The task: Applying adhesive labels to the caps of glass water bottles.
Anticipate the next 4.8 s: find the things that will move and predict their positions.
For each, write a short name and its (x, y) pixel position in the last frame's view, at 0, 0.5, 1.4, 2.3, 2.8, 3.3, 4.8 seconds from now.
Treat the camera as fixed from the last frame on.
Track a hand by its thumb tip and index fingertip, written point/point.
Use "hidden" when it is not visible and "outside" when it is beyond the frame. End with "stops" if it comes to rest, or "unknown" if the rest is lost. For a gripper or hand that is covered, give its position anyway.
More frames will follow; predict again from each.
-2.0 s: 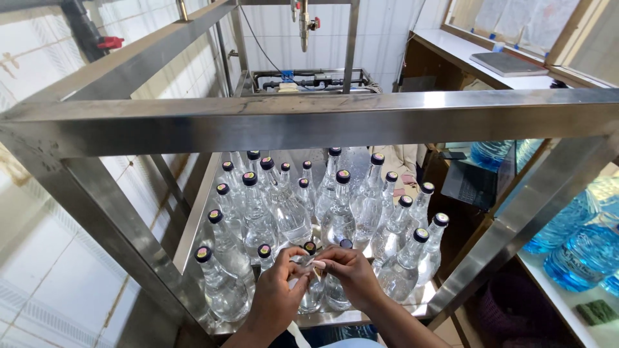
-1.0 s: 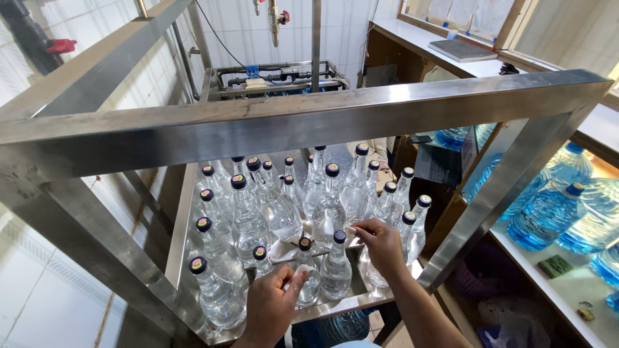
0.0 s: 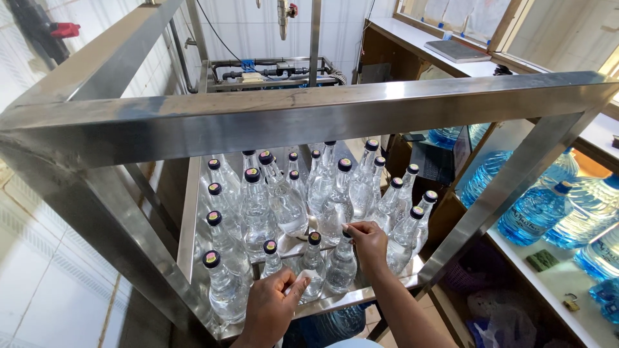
white label backing strip: (301, 279) (301, 284) (407, 286) (542, 251) (498, 244) hidden hidden
small round cap sticker: (346, 228) (348, 227) (369, 229) hidden hidden hidden hidden
stack of black shrink sleeves: hidden outside outside outside outside outside (600, 134)
left hand: (308, 278)/(293, 295) (307, 285)/(292, 301) (400, 259)/(395, 237) (529, 266)/(538, 266) (503, 231)/(485, 214) (482, 228)/(465, 223) (541, 160)/(515, 157)
right hand: (344, 225)/(345, 227) (347, 223)/(358, 218) (414, 291)/(414, 292) (584, 270)/(541, 220) (491, 231)/(489, 239) (521, 301)/(500, 285) (595, 142)/(602, 136)

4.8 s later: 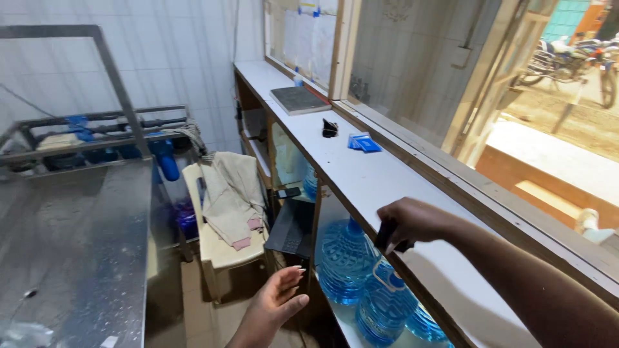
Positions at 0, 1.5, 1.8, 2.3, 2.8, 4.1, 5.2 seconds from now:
stack of black shrink sleeves: (389, 235) (181, 239) (156, 183) (78, 210) (10, 284) outside outside
left hand: (306, 291)/(299, 269) (182, 246)/(176, 243) (159, 196)/(155, 190) (79, 228)/(73, 225) (10, 304)/outside outside outside
right hand: (390, 243)/(392, 236) (190, 233)/(193, 236) (171, 187)/(172, 181) (102, 202)/(86, 205) (5, 274)/(14, 273) outside outside

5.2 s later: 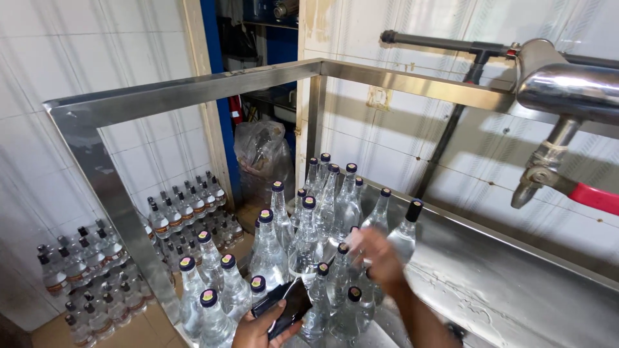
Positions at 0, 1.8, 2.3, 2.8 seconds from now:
stack of black shrink sleeves: (285, 304) (275, 304) (272, 311) (273, 309)
left hand: (284, 300)/(282, 297) (269, 295)/(279, 296) (273, 309)/(276, 300) (271, 307)/(277, 303)
right hand: (371, 239)/(355, 237) (404, 189)/(400, 186) (385, 177)/(388, 167) (376, 202)/(400, 184)

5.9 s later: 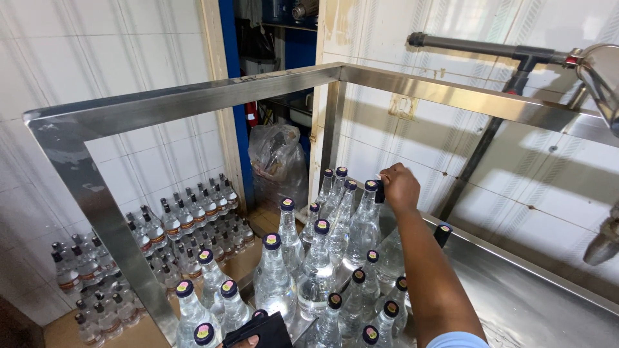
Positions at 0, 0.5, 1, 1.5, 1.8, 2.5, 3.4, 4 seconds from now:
stack of black shrink sleeves: hidden hidden (286, 336) (310, 346) outside outside outside outside
black shrink sleeve: hidden hidden hidden (336, 334) outside (351, 292) (336, 278) (336, 302)
right hand: (381, 176)/(381, 175) (380, 197)/(381, 182) (368, 269)/(368, 280) (329, 346)/(346, 330) outside (364, 290)/(355, 288) (330, 295)/(343, 275) (335, 304)/(356, 272)

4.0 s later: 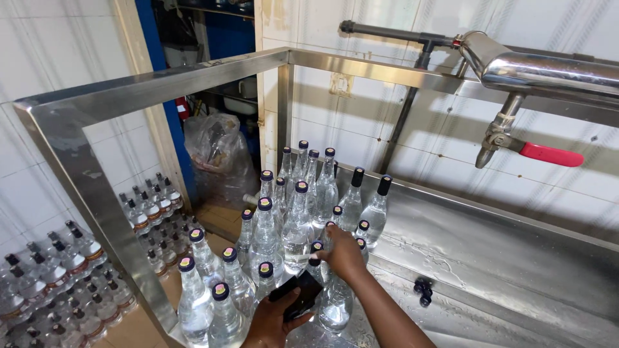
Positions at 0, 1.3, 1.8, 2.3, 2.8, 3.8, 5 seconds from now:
stack of black shrink sleeves: (297, 294) (315, 286) (310, 288) (313, 291) (317, 288) (315, 286) (288, 296)
black shrink sleeve: hidden (367, 261) (350, 261) (346, 270) hidden hidden (346, 271)
black shrink sleeve: hidden hidden hidden hidden hidden (335, 275) (324, 223)
left hand: (297, 289)/(299, 285) (319, 275)/(322, 274) (314, 281)/(318, 277) (316, 284)/(318, 280) (319, 286)/(319, 278) (315, 290)/(312, 282) (289, 296)/(283, 296)
right hand: (316, 255)/(328, 227) (380, 259)/(371, 257) (347, 248)/(354, 226) (339, 281)/(349, 267) (343, 280)/(343, 267) (333, 282)/(346, 283) (327, 230)/(311, 216)

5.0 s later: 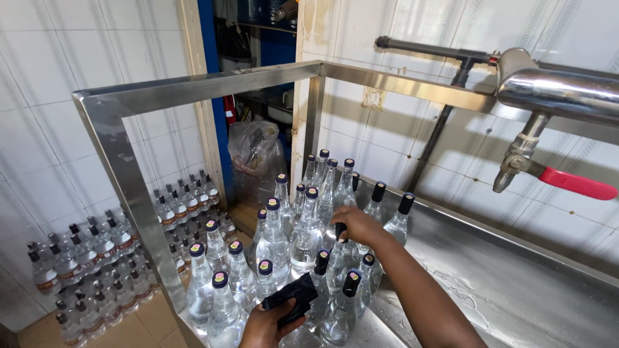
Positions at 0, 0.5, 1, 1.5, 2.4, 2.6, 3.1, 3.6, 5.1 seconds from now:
black shrink sleeve: hidden hidden hidden hidden (315, 282) (316, 282) (371, 222) (356, 218) (354, 223)
left hand: (293, 298)/(289, 297) (294, 299)/(291, 294) (294, 289)/(292, 286) (300, 286)/(301, 280) (300, 290)/(298, 285) (300, 290)/(298, 284) (293, 287)/(291, 287) (289, 294)/(288, 290) (291, 292)/(288, 286)
right hand: (342, 239)/(329, 223) (339, 252)/(336, 222) (344, 255)/(341, 224) (312, 269)/(309, 273) (321, 281)/(328, 281) (329, 275)/(329, 280) (378, 218)/(375, 219) (361, 206)/(355, 206) (333, 249)/(325, 261)

